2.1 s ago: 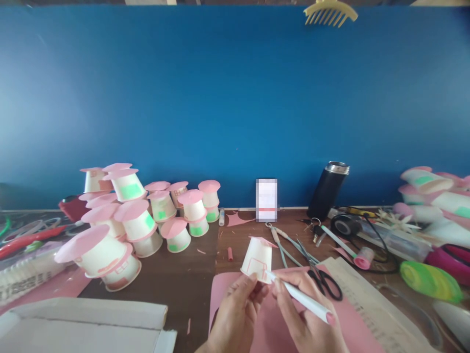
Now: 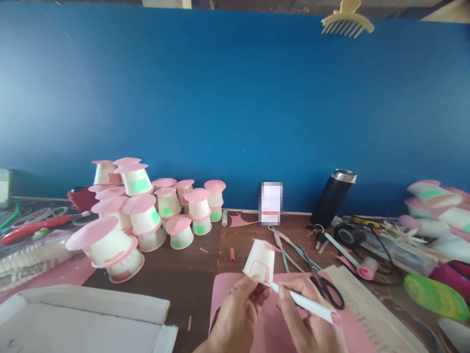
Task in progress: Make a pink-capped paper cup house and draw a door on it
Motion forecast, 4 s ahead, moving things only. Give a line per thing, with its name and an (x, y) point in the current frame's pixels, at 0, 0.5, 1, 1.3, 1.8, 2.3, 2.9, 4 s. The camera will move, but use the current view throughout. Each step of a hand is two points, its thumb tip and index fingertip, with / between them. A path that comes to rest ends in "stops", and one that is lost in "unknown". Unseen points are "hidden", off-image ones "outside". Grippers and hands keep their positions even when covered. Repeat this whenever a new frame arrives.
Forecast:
left hand: (257, 276)/(260, 275) (258, 276)/(262, 274) (260, 276)/(264, 276) (259, 276)/(264, 277) (259, 276)/(266, 276) (261, 277)/(266, 279) (262, 276)/(265, 281) (267, 278)/(272, 292)
right hand: (283, 290)/(280, 294) (285, 290)/(281, 290) (285, 288)/(282, 281) (284, 290)/(279, 287) (285, 288)/(281, 283) (283, 289)/(279, 284) (282, 291)/(279, 290) (283, 291)/(279, 291)

